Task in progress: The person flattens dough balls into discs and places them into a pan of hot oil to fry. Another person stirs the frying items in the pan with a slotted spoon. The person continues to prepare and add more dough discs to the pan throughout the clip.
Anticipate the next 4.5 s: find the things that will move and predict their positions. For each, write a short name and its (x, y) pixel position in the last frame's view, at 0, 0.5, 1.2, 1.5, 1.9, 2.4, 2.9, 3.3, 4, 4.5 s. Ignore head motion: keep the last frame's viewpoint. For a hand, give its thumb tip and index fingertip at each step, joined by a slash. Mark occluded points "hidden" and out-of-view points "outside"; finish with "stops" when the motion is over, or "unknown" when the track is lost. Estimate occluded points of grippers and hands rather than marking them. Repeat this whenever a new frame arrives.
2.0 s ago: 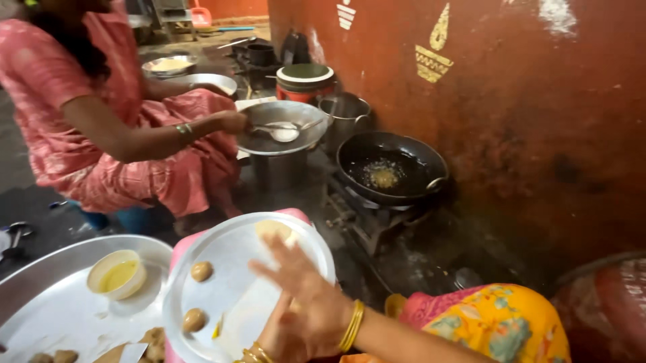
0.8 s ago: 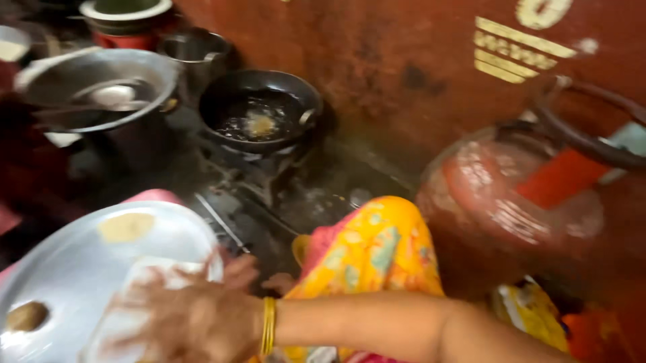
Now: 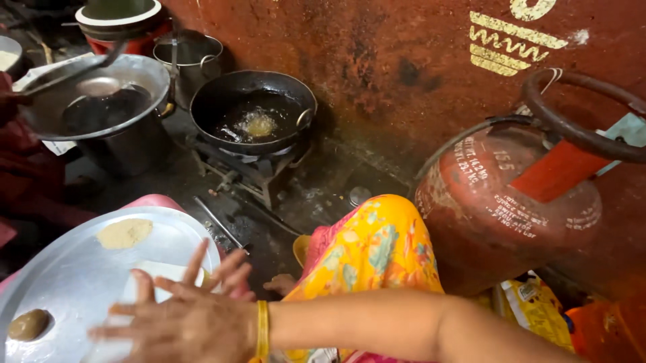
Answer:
round steel plate: (106, 292) (106, 292) (106, 292) (106, 292) (106, 292) (106, 292) (106, 292) (106, 292) (115, 319) (164, 278)
pink plastic stool: (151, 203) (151, 203) (151, 203) (151, 203) (151, 203) (151, 203) (151, 203) (151, 203) outside outside
piece of tan dough: hidden hidden (112, 250) (99, 248) (95, 279) outside outside outside (75, 353) (75, 353)
left hand: (148, 299)/(211, 256) (115, 285)/(197, 244) (129, 358)/(104, 362) outside outside outside/(106, 359) outside/(107, 344) outside/(107, 342) outside (52, 342)/(102, 332)
right hand: (186, 315)/(176, 277) outside/(121, 347) (149, 252)/(142, 249) (143, 236)/(137, 229) (154, 244)/(149, 250) (160, 313)/(145, 309) (156, 352)/(133, 321) (152, 322)/(138, 315) (196, 255)/(214, 246) (227, 233)/(228, 242)

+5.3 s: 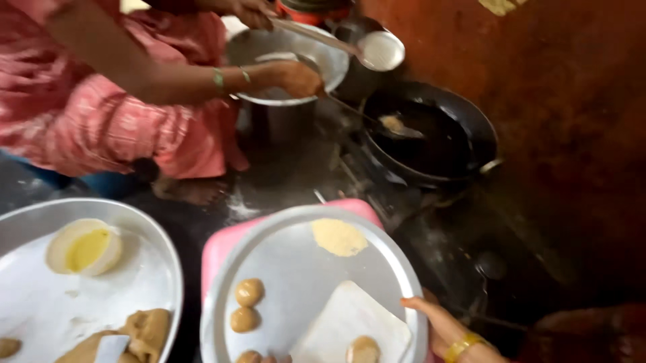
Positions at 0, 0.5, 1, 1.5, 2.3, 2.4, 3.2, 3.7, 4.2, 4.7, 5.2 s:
round steel plate: (315, 308) (310, 301) (319, 299) (317, 293) (303, 316) stops
pink plastic stool: (220, 252) outside stops
white plastic sheet: (348, 331) outside outside (318, 341) stops
piece of tan dough: (363, 351) (363, 351) (363, 351) (363, 351) outside outside outside outside outside outside outside
left hand: (281, 331)/(266, 309) (279, 333)/(270, 329) (277, 295)/(277, 288) (232, 285)/(209, 280) (240, 326)/(224, 304) (265, 334)/(262, 317) outside/(287, 289) outside/(287, 277) outside/(284, 281) (306, 361)/(285, 277) outside/(287, 277)
right hand: (405, 297)/(406, 287) (402, 290)/(398, 283) (394, 307)/(403, 279) (403, 292)/(421, 262) (337, 323)/(333, 294) (320, 352)/(319, 313) outside/(322, 326) (314, 351)/(321, 302) outside/(333, 322) outside/(311, 312) outside/(334, 310)

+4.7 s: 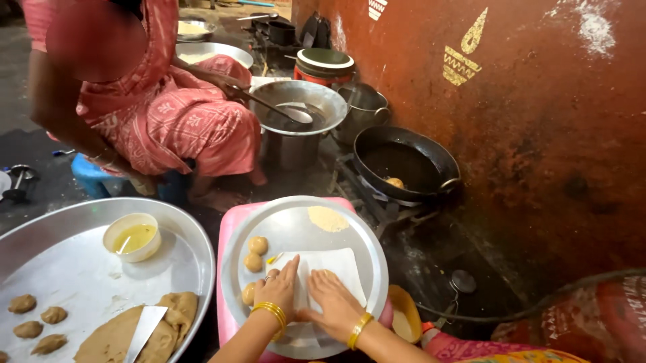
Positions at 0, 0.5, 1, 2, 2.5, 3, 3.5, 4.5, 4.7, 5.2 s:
right hand: (301, 319)/(312, 278) (319, 324)/(330, 279) (308, 324)/(315, 278) (307, 307)/(314, 267) (320, 332)/(330, 286) (313, 308)/(321, 267) (323, 349)/(328, 299) (307, 348)/(310, 296) (319, 351)/(325, 301) (308, 324)/(316, 281)

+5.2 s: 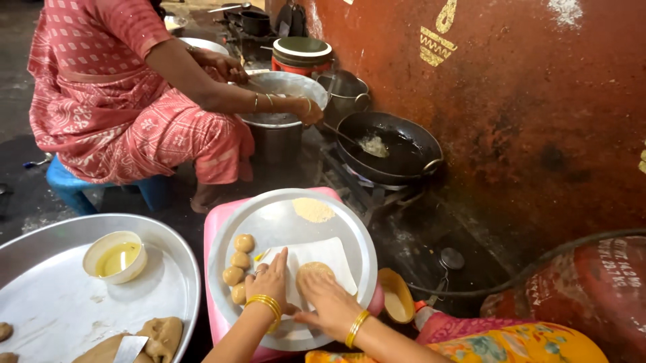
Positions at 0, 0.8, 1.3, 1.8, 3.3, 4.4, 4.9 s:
white plastic sheet: (305, 273) (305, 273) (305, 273) (305, 273) (325, 289) (306, 283) (306, 283)
piece of tan dough: (315, 279) (313, 282) (310, 281) (312, 282) hidden (410, 172) (377, 180)
piece of tan dough: (244, 243) (244, 243) (244, 243) (244, 243) (244, 243) (244, 243) (232, 250)
left hand: (295, 318)/(281, 247) (282, 283)/(273, 247) (283, 286)/(267, 257) (286, 282)/(267, 253) (336, 272)/(325, 267) (277, 297)/(255, 262) unknown
right hand: (296, 322)/(302, 277) (306, 344)/(310, 293) (296, 305)/(309, 264) (302, 348)/(307, 295) (329, 281)/(321, 278) (410, 170)/(403, 166) (381, 177)/(381, 169)

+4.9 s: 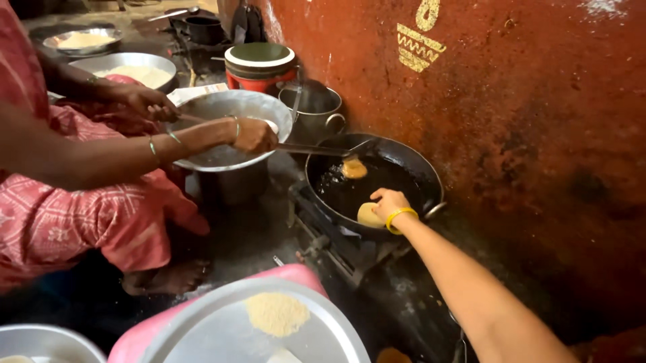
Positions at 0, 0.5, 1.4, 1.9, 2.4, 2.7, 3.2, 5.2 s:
piece of tan dough: (370, 215) (384, 209) stops
piece of tan dough: (184, 362) outside (206, 361) outside outside hidden hidden hidden
right hand: (374, 208)/(374, 198) (379, 192)/(376, 182) outside/(192, 361) outside outside outside outside (326, 342)/(380, 323)

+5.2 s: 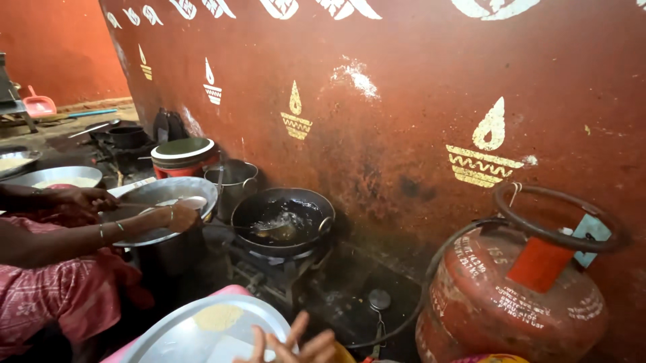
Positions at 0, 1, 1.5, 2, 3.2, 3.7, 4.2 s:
piece of tan dough: hidden (265, 316) (246, 313) (263, 339) (249, 359) outside (246, 361)
right hand: (257, 324)/(293, 302) (267, 322)/(255, 313) (251, 316)/(243, 312) (271, 328)/(264, 335) outside/(252, 350) outside/(243, 355) outside

